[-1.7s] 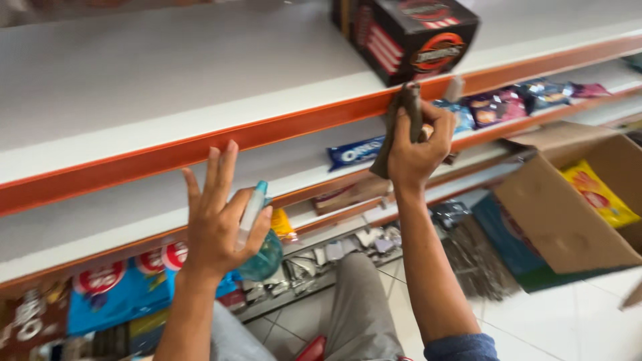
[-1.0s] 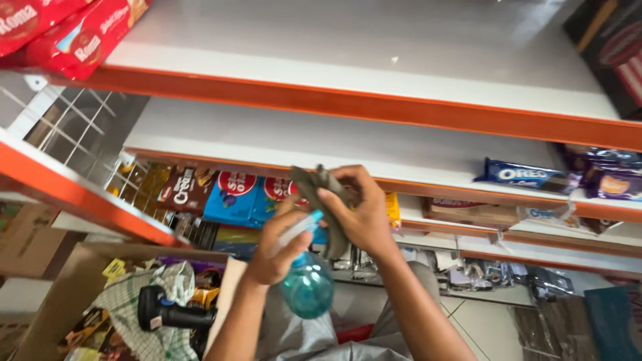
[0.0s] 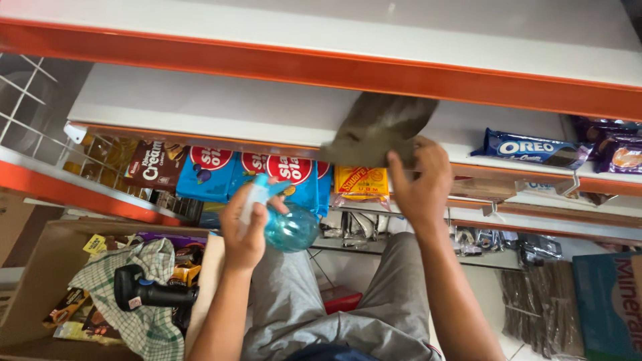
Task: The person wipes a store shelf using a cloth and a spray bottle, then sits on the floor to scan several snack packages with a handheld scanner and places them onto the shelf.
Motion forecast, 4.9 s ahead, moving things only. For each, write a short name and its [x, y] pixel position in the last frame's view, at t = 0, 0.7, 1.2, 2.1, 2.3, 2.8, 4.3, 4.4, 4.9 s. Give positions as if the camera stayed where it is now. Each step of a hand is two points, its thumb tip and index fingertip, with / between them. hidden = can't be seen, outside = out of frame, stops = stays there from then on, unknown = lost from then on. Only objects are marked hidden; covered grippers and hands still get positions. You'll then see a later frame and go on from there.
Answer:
teal spray bottle: [281, 221] [295, 151] [320, 119] [338, 119] stops
olive green cloth: [381, 128] [405, 153] stops
green and white checked cloth: [125, 291] [125, 291] [125, 291] [125, 291] [125, 291] [142, 308] [142, 229] stops
black handheld barcode scanner: [145, 291] [145, 291] [145, 291] [145, 291] [145, 291] [159, 299] [208, 256] [204, 253] [211, 230]
left hand: [262, 207]/[274, 182] [221, 163]/[217, 131] [266, 158]/[261, 131] [269, 226]/[267, 221] [216, 278]/[209, 276] [184, 303]/[147, 295] [181, 277]/[159, 269] [177, 278]/[157, 269] [171, 285]/[147, 276]
right hand: [391, 155]/[412, 154] [358, 197]/[374, 169] [346, 126]/[379, 87] [311, 222]/[309, 220] [250, 273]/[248, 273] [198, 310]/[184, 274] [216, 272]/[224, 243] [214, 270]/[221, 241] [218, 260]/[221, 253]

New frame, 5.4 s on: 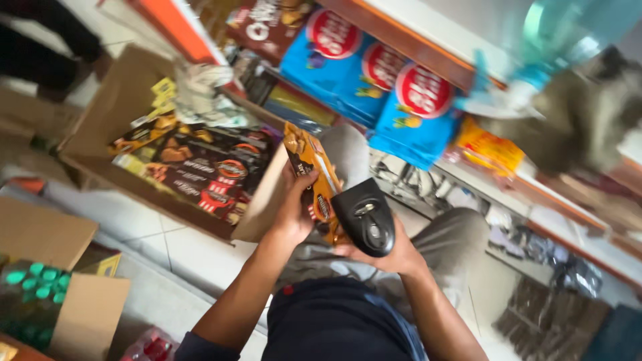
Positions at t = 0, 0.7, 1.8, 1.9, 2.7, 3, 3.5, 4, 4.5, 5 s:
black handheld barcode scanner: [365, 216] [491, 219] [539, 237] [553, 242] [506, 244] [467, 241] [507, 241] outside outside outside
yellow Selamat wafer pack: [313, 180] [441, 198] [452, 188] [453, 192] [452, 164] [452, 163] [445, 201] [610, 257] outside outside
left hand: [315, 170]/[304, 150] [436, 211]/[432, 184] [445, 211]/[443, 190] [443, 212]/[443, 195] [444, 190]/[443, 169] [446, 188]/[441, 164] [445, 202]/[439, 188] [501, 276]/[566, 277] outside outside
right hand: [341, 253]/[346, 221] [436, 230]/[454, 206] [480, 226]/[503, 223] [489, 225]/[515, 226] [460, 239]/[472, 233] [428, 243]/[433, 241] [467, 241]/[464, 227] [600, 260]/[617, 236] outside outside

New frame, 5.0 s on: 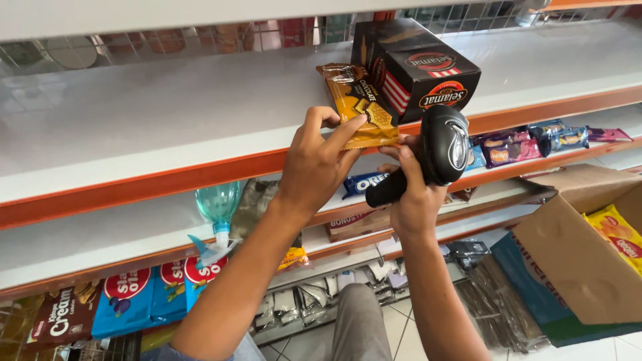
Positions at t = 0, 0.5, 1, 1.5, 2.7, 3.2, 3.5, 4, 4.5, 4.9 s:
black handheld barcode scanner: [438, 148] [414, 186] [258, 300] outside [179, 356] [253, 292] [285, 295] [319, 283] [324, 283] [326, 278]
yellow Selamat wafer pack: [359, 105] [368, 94] hidden hidden hidden hidden hidden hidden hidden hidden
dark brown Selamat biscuit pack: outside outside outside outside outside [226, 336] [243, 318] [289, 320] [255, 322] [250, 322]
left hand: [360, 153]/[362, 115] [347, 167]/[339, 130] [195, 333]/[193, 329] outside outside outside [260, 346]/[215, 318] [286, 333]/[279, 316] [259, 328]/[249, 311] [259, 327]/[253, 312]
right hand: [404, 151]/[411, 135] [376, 181]/[387, 163] [229, 325]/[227, 311] outside outside [248, 331]/[245, 300] [266, 328]/[262, 304] [298, 313]/[302, 292] [306, 304]/[311, 294] [304, 300]/[309, 286]

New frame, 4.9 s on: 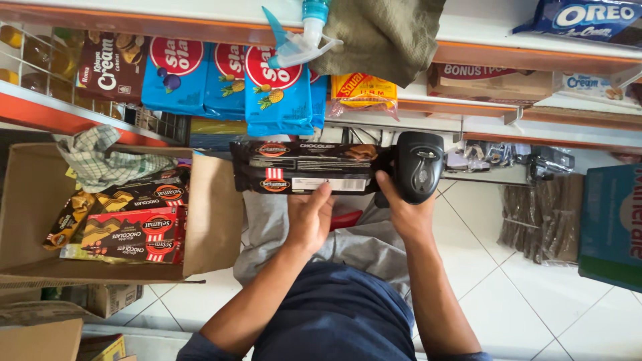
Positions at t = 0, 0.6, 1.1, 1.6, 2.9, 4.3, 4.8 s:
black handheld barcode scanner: [417, 166] [424, 168] [359, 204] [441, 179] outside [242, 169] [192, 190]
dark brown Selamat biscuit pack: [306, 167] [304, 162] [300, 157] [375, 204] hidden hidden hidden
left hand: [321, 185]/[317, 164] [320, 179]/[321, 162] [321, 172]/[319, 154] [370, 198]/[371, 173] unknown
right hand: [379, 177]/[391, 164] [389, 179]/[398, 169] [334, 224]/[338, 212] [417, 196]/[422, 162] outside [219, 200]/[213, 178] [188, 221]/[186, 209]

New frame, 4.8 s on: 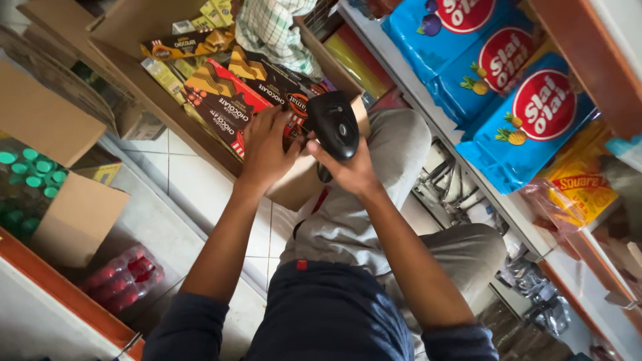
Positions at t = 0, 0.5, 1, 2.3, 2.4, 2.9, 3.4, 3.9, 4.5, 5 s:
green and white checked cloth: [273, 32] [273, 32] [273, 32] [421, 102] [436, 127] [467, 158] [463, 176] [465, 148] [510, 180] [535, 248]
black handheld barcode scanner: [334, 126] [333, 124] [331, 120] [440, 188] [470, 192] [488, 239] [468, 243] [460, 260] [466, 269] [496, 287]
red Selamat double chocolate box: [233, 100] [237, 109] [275, 107] [427, 150] [450, 152] [449, 180] [445, 187] [422, 205] [434, 213] [478, 210]
left hand: [299, 141]/[288, 114] [293, 151]/[277, 110] [317, 158]/[295, 133] [400, 156]/[392, 140] [416, 186]/[414, 171] [434, 200]/[439, 175] [429, 211]/[435, 186] [425, 196]/[425, 169] [458, 205]/[450, 148] [497, 266]/[486, 167]
right hand: [311, 147]/[312, 136] [309, 142]/[315, 138] [308, 140]/[312, 127] [405, 196]/[434, 178] [429, 194]/[450, 181] [434, 230]/[454, 209] [428, 233]/[438, 226] [420, 256]/[454, 226] [429, 256]/[460, 233] [459, 269]/[495, 250]

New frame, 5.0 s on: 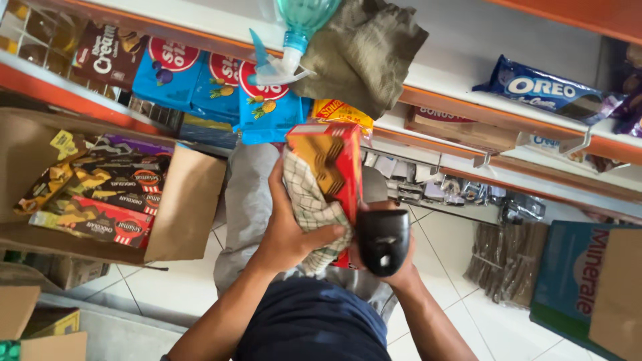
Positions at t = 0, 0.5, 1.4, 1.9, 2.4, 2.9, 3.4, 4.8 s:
green and white checked cloth: [314, 213] [258, 184] [121, 164] stops
black handheld barcode scanner: [382, 240] [373, 226] [264, 180] [254, 169] [296, 182] [306, 196] [276, 211] outside
red Selamat double chocolate box: [331, 186] [311, 215] [212, 194] [203, 175] [243, 180] [187, 176] [193, 175] [618, 70]
left hand: [344, 231]/[294, 155] [258, 188]/[260, 153] [135, 176]/[97, 164] [180, 193]/[172, 170] [241, 214]/[243, 181] [200, 186]/[196, 169] [206, 185]/[205, 173] [496, 227]/[579, 214]
right hand: [350, 242]/[362, 210] [344, 252]/[346, 219] [242, 210]/[243, 177] [231, 196]/[233, 170] [272, 208]/[280, 196] [283, 217]/[289, 207] [256, 236]/[270, 234] outside

